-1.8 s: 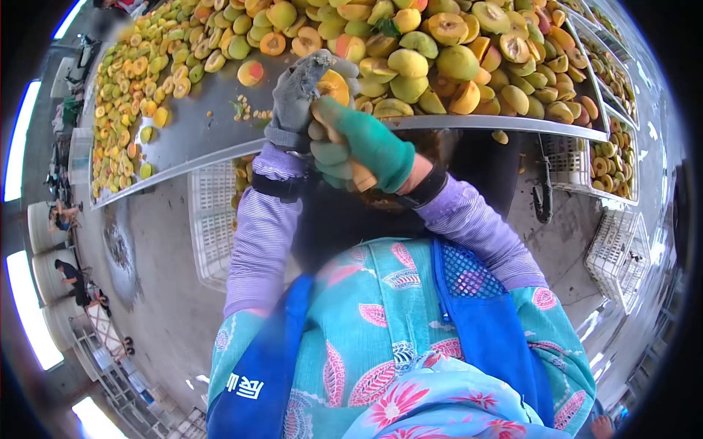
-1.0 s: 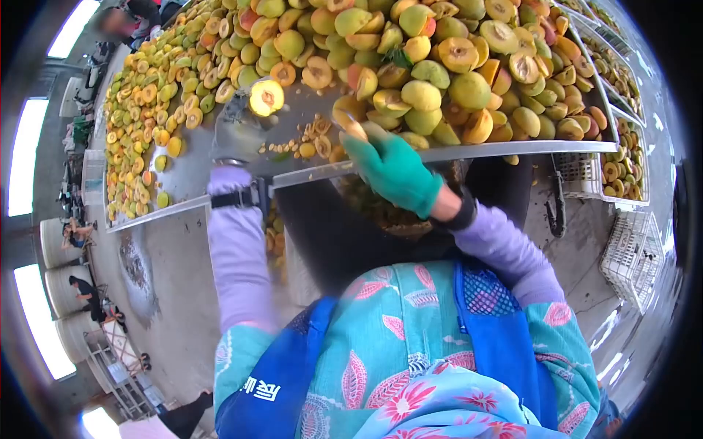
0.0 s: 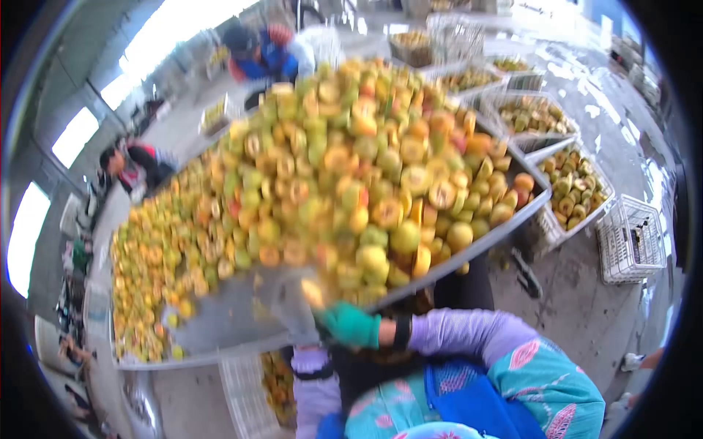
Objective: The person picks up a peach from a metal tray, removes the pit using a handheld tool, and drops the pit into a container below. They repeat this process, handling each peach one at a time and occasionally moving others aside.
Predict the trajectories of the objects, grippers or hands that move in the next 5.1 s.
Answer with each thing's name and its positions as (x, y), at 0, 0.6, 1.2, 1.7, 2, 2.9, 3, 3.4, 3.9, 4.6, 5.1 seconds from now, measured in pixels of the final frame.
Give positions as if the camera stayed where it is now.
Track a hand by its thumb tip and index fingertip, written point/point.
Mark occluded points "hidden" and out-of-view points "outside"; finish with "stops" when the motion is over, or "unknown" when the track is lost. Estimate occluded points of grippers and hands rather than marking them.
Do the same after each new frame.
wooden-handled pitting tool: (326, 315) (349, 336) (340, 319) (334, 308) (327, 309) (357, 345) (358, 342) (354, 352) (386, 319) (327, 307) (334, 307)
red-blushed peach half: (312, 292) (263, 344) hidden hidden hidden hidden hidden hidden hidden hidden hidden
orange peach half: (294, 252) (294, 252) (292, 261) (314, 306) (316, 307) (335, 303) (333, 300) (299, 327) hidden hidden hidden
left hand: (292, 276)/(299, 273) (248, 332)/(256, 328) (300, 271)/(296, 255) (314, 307)/(309, 296) (307, 307)/(306, 296) (322, 289)/(323, 286) (310, 284)/(319, 280) (293, 326)/(296, 315) (325, 260)/(316, 243) (282, 295)/(304, 277) (298, 296)/(307, 277)
right hand: (315, 312)/(319, 313) (335, 319)/(346, 342) (351, 288)/(345, 300) (334, 318)/(347, 313) (326, 316)/(333, 312) (334, 319)/(330, 334) (332, 311)/(336, 329) (335, 333)/(347, 355) (368, 288)/(362, 308) (329, 315)/(335, 315) (332, 312)/(329, 317)

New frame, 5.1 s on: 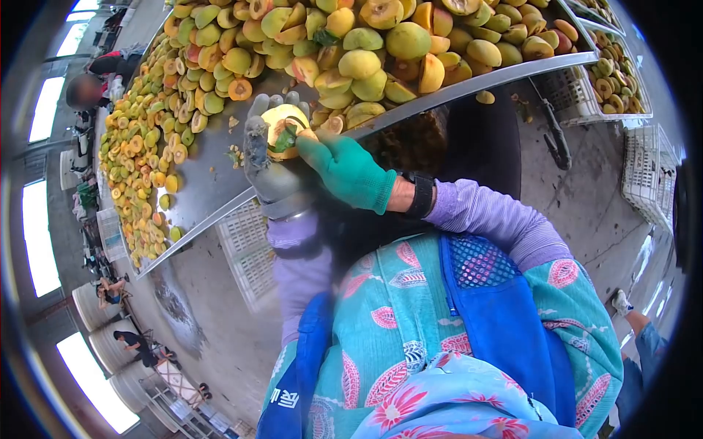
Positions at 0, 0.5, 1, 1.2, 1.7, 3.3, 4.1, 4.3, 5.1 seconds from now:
wooden-handled pitting tool: (306, 135) (316, 124) (319, 148) (313, 161) (351, 165) hidden (331, 186) (353, 173) (373, 129)
peach half with a leaf: (285, 131) (299, 120) (307, 88) (278, 100) hidden hidden hidden hidden hidden
yellow peach half: hidden hidden hidden hidden hidden (284, 126) (226, 213) hidden hidden
left hand: (249, 126)/(263, 98) (270, 108)/(294, 94) (290, 64)/(308, 68) (237, 78)/(277, 70) (286, 83)/(272, 61) (264, 131)/(265, 111) (219, 200)/(231, 189) (254, 147)/(225, 133) (335, 104)/(326, 69)
right hand: (301, 142)/(304, 150) (311, 126)/(310, 140) (285, 103)/(292, 141) (287, 113)/(298, 153) (324, 133)/(329, 159) (299, 181)/(298, 166) (300, 156)/(319, 195) (325, 136)/(334, 177) (359, 91)/(356, 120)

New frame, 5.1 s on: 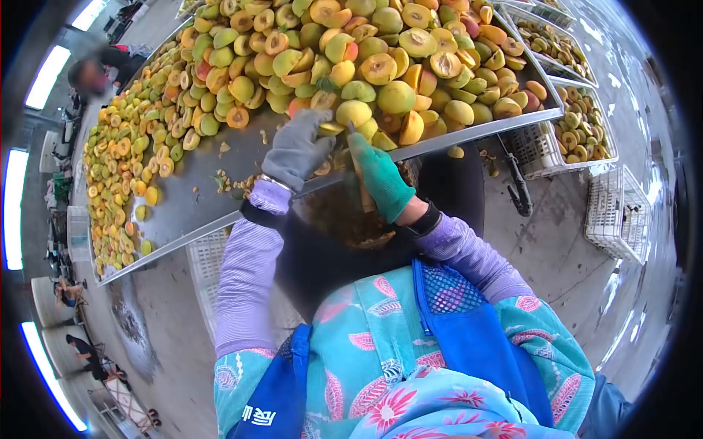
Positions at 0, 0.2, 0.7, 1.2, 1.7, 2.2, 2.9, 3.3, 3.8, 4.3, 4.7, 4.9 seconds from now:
wooden-handled pitting tool: (360, 170) (321, 144) (302, 163) (319, 209) (344, 215) (320, 148) (307, 172) (326, 201) (305, 241) (370, 169) (369, 173) (310, 149)
yellow-green peach half: (330, 128) (294, 137) (289, 151) (302, 151) hidden hidden hidden hidden hidden hidden hidden hidden
pale yellow peach half: hidden (321, 143) (321, 143) (321, 143) (321, 143) (289, 141) (300, 156) (314, 140) (221, 229) hidden hidden hidden
orange peach half: hidden hidden hidden hidden hidden hidden hidden hidden hidden hidden (264, 112) (266, 137)
left hand: (328, 146)/(325, 113) (303, 151)/(288, 117) (268, 138)/(279, 132) (293, 127)/(302, 130) (218, 226)/(218, 219) (307, 155)/(280, 120) (278, 141)/(292, 139) (298, 117)/(308, 124) (224, 215)/(224, 203) (316, 126)/(312, 104) (267, 118)/(263, 102) (254, 134)/(260, 126)
right hand: (354, 136)/(347, 161) (318, 152)/(325, 152) (296, 171)/(309, 174) (299, 165)/(294, 194) (320, 191)/(326, 218) (315, 155)/(327, 159) (298, 184)/(303, 192) (302, 151)/(299, 189) (278, 215)/(306, 245) (361, 133)/(356, 160) (354, 140)/(349, 162) (307, 154)/(315, 162)

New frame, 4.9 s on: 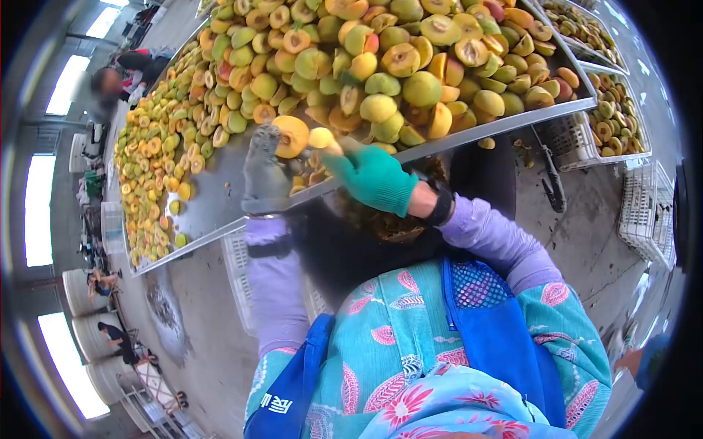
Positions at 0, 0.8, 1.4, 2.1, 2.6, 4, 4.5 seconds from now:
wooden-handled pitting tool: (332, 148) (327, 165) (352, 198) (361, 187) (378, 175) (313, 157) hidden
orange peach half: (289, 136) (319, 155) (325, 146) hidden hidden hidden hidden
orange-yellow peach half: hidden hidden hidden hidden hidden (301, 153) (324, 155)
left hand: (276, 134)/(282, 125) (312, 147)/(319, 137) (301, 133)/(318, 128) (232, 201)/(221, 200) (308, 86)/(291, 72) (295, 146)/(303, 134) (320, 178)/(301, 163)
right hand: (327, 155)/(339, 161) (319, 172)/(328, 182) (321, 151)/(330, 190) (341, 154)/(346, 184) (363, 143)/(356, 166) (311, 170)/(327, 157) (321, 196)/(327, 189)

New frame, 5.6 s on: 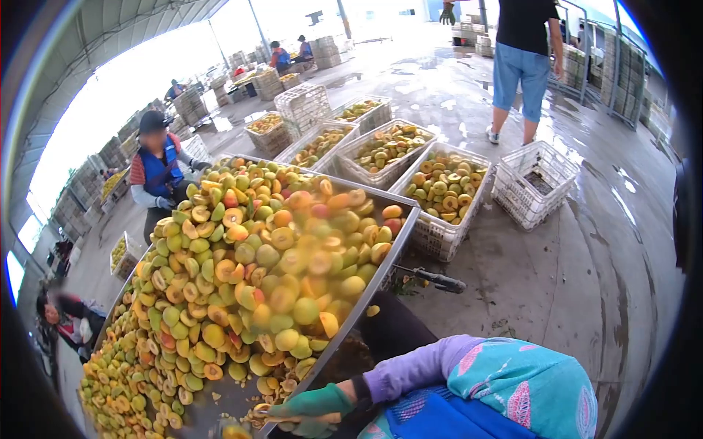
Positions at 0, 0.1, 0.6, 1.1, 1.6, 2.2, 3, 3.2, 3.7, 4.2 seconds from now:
wooden-handled pitting tool: (292, 417) (281, 386) (188, 237) (204, 278) (185, 311) (270, 387) (278, 390) (281, 391) (287, 393) (288, 407)
yellow peach half: hidden hidden hidden hidden (201, 373) (254, 395) (258, 370) (261, 368) hidden hidden
left hand: (213, 391)/(215, 381) (203, 410)/(204, 405) (169, 272)/(149, 263) (200, 317)/(188, 309) (207, 371)/(192, 367) (237, 394)/(241, 381) (241, 364)/(249, 361) (244, 364)/(252, 361) (262, 350)/(267, 355) (237, 382)/(253, 378)
right hand: (272, 410)/(297, 425) (280, 390)/(301, 403) (190, 244)/(200, 241) (204, 286)/(212, 276) (187, 319)/(199, 311) (271, 392)/(284, 389) (265, 378)/(269, 387) (264, 380)/(267, 391) (262, 370)/(269, 388) (269, 393)/(281, 412)

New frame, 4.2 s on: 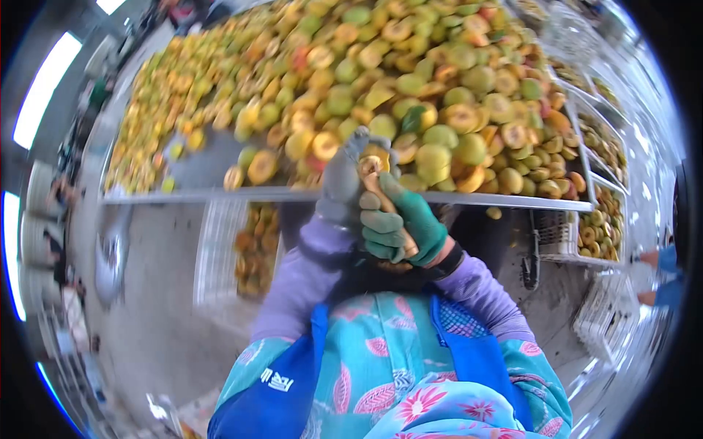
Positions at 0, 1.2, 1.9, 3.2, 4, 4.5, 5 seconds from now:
wooden-handled pitting tool: (390, 209) (351, 176) (358, 181) (376, 218) (368, 236) (401, 233) (347, 178)
golden peach half: (373, 162) (339, 173) (353, 168) hidden hidden hidden hidden
orange-yellow peach half: hidden hidden hidden (373, 167) (366, 185) (269, 209) hidden
left hand: (364, 132)/(385, 146) (336, 166)/(336, 152) (335, 151)/(345, 144) (374, 148)/(383, 160) (372, 165)/(383, 174) (250, 189)/(265, 181) (258, 159)/(256, 145)
right hand: (387, 176)/(379, 206) (348, 183)/(359, 184) (352, 190)/(363, 195) (368, 182)/(366, 205) (356, 200)/(352, 224) (398, 204)/(393, 229) (341, 185)/(341, 198)

